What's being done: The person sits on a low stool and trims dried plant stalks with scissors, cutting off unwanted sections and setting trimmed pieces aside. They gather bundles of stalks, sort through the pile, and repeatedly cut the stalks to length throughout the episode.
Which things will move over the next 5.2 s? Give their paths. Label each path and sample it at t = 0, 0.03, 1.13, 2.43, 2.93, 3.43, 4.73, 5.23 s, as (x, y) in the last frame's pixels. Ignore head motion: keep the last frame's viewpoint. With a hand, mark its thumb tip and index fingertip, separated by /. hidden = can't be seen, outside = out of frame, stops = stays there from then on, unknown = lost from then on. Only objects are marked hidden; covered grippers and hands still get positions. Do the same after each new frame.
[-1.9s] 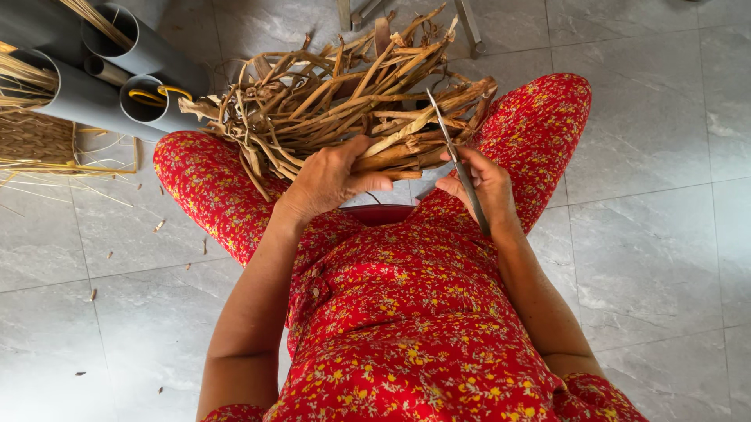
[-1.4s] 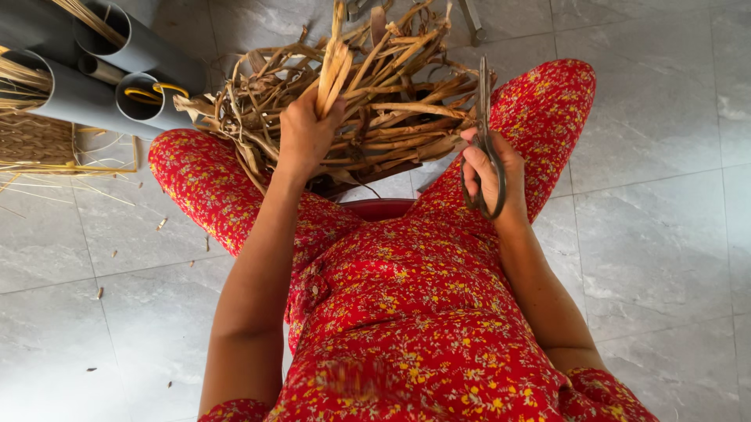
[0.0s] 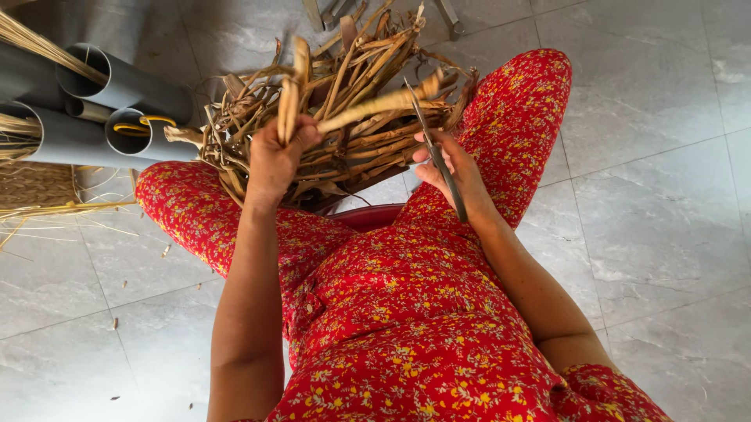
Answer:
dark metal scissors: (434, 150) (434, 149) (473, 132) (436, 131) (452, 135) (457, 127) (462, 117) (476, 117)
bundle of dried stalks: (293, 115) (298, 119) (316, 78) (325, 122) (347, 115) (320, 69) (344, 128) (357, 89)
left hand: (313, 129)/(314, 121) (319, 132)/(319, 125) (334, 83)/(319, 87) (331, 148)/(321, 128) (354, 128)/(346, 117) (336, 88)/(322, 90) (347, 156)/(337, 149) (374, 116)/(355, 104)
right hand: (418, 168)/(420, 136) (418, 167)/(421, 134) (459, 137)/(453, 128) (416, 156)/(432, 118) (433, 152)/(439, 132) (445, 134)/(441, 126) (436, 134)/(445, 102) (458, 126)/(458, 116)

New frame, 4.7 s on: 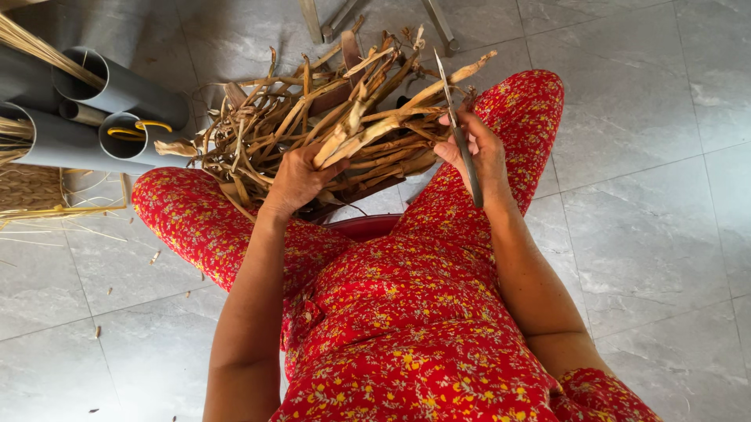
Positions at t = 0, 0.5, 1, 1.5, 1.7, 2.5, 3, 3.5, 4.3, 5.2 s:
dark metal scissors: (459, 131) (472, 132) (482, 127) (449, 143) (437, 150) (449, 142) (449, 142) (423, 156) (429, 148) (449, 135)
bundle of dried stalks: (343, 138) (356, 101) (369, 122) (322, 106) (331, 117) (283, 93) (299, 91) (285, 97) (321, 128) (329, 111)
left hand: (345, 166)/(335, 159) (372, 128)/(354, 115) (367, 144)/(354, 130) (338, 126)/(337, 130) (347, 143)/(344, 148) (310, 106)/(310, 108) (319, 117)/(289, 108) (315, 119)/(306, 117) (335, 160)/(324, 139) (332, 139)/(316, 131)
right hand: (434, 147)/(443, 117) (456, 140)/(455, 131) (471, 129)/(464, 123) (432, 153)/(433, 135) (418, 166)/(423, 136) (436, 150)/(434, 140) (438, 146)/(433, 139) (405, 170)/(407, 146) (409, 162)/(416, 139) (438, 138)/(433, 131)

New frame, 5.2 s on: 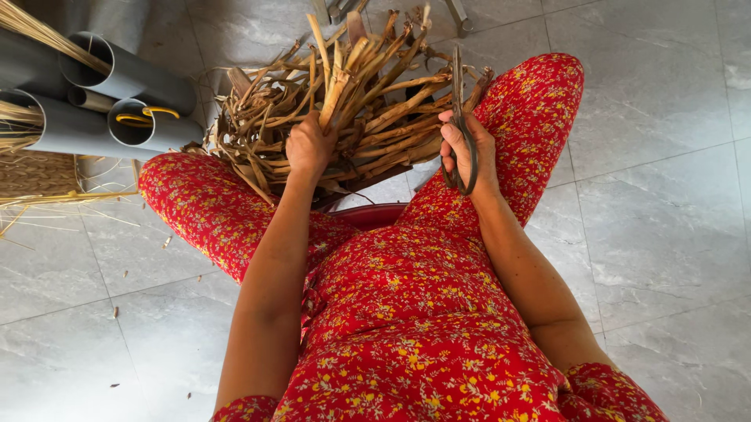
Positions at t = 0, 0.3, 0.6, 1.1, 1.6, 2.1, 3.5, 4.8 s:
dark metal scissors: (458, 122) (447, 127) (424, 140) (446, 123) (453, 122) (447, 125) (421, 138) (442, 124)
bundle of dried stalks: (334, 96) (296, 102) (299, 108) (300, 103) (343, 88) (309, 100) (317, 122) (321, 73)
left hand: (338, 126)/(322, 118) (320, 128)/(319, 122) (320, 144)/(319, 136) (326, 131)/(325, 128) (347, 122)/(328, 108) (326, 133)/(323, 130) (329, 156)/(332, 156) (336, 107)/(316, 94)
right hand: (446, 125)/(441, 118) (433, 135)/(430, 126) (406, 152)/(408, 130) (430, 133)/(430, 122) (438, 124)/(436, 116) (429, 132)/(434, 110) (401, 153)/(409, 132) (428, 134)/(428, 126)

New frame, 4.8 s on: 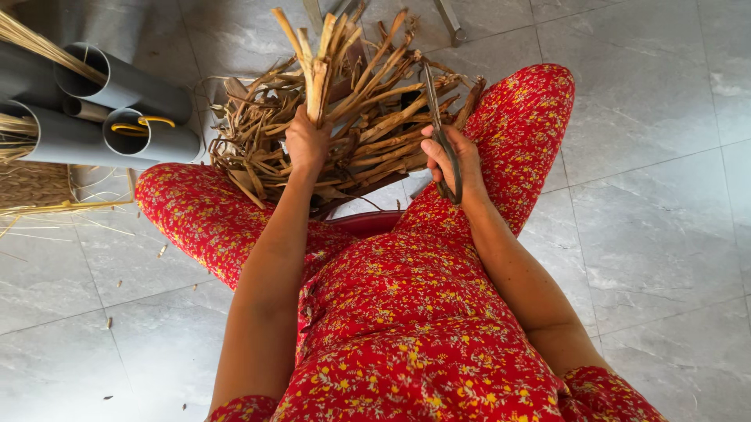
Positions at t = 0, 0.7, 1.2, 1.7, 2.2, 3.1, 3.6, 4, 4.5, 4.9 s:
dark metal scissors: (438, 132) (442, 135) (438, 136) (436, 141) (454, 131) (450, 128) (430, 141) (432, 140) (458, 126) (460, 126)
bundle of dried stalks: (317, 82) (295, 125) (314, 134) (340, 136) (293, 102) (324, 80) (309, 120) (312, 117) (324, 74) (343, 84)
left hand: (333, 116)/(312, 102) (318, 156)/(309, 137) (328, 162)/(319, 137) (348, 168)/(338, 147) (319, 134)/(316, 130) (337, 116)/(329, 112) (325, 156)/(327, 148) (333, 153)/(332, 145) (337, 113)/(327, 101) (349, 119)/(333, 110)
right hand: (424, 142)/(423, 134) (426, 151)/(430, 122) (419, 152)/(423, 129) (416, 156)/(424, 134) (438, 142)/(438, 132) (437, 136)/(433, 127) (415, 150)/(417, 131) (414, 155)/(418, 135) (446, 129)/(442, 121) (446, 129)/(442, 121)

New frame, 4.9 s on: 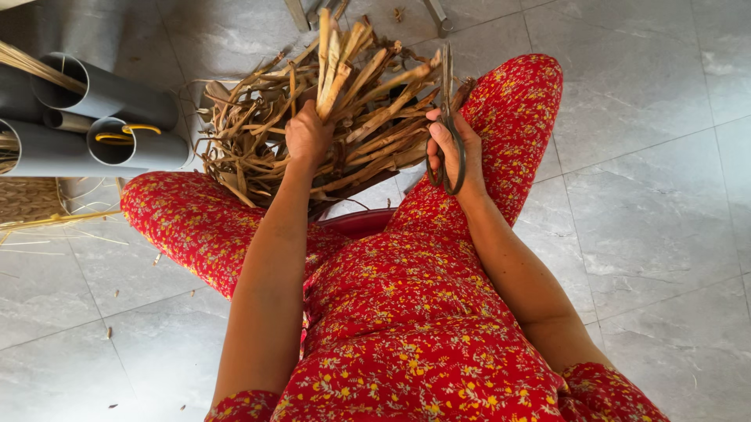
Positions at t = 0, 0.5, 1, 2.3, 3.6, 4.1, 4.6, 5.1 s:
dark metal scissors: (447, 121) (427, 130) (425, 132) (302, 153) (272, 177) (337, 141) (407, 154) (397, 124)
bundle of dried stalks: (329, 82) (271, 105) (288, 118) (47, 147) (145, 103) (110, 122) (127, 153) (217, 157)
left hand: (336, 118)/(319, 109) (294, 128)/(279, 118) (308, 143)/(297, 127) (71, 124)/(82, 120) (197, 123)/(192, 112) (182, 139)/(175, 125) (195, 163)/(182, 151) (247, 186)/(232, 167)
right hand: (434, 124)/(429, 116) (412, 143)/(416, 124) (411, 143)/(412, 126) (306, 177)/(300, 137) (279, 190)/(250, 151) (332, 164)/(332, 134) (396, 176)/(397, 133) (389, 150)/(383, 105)

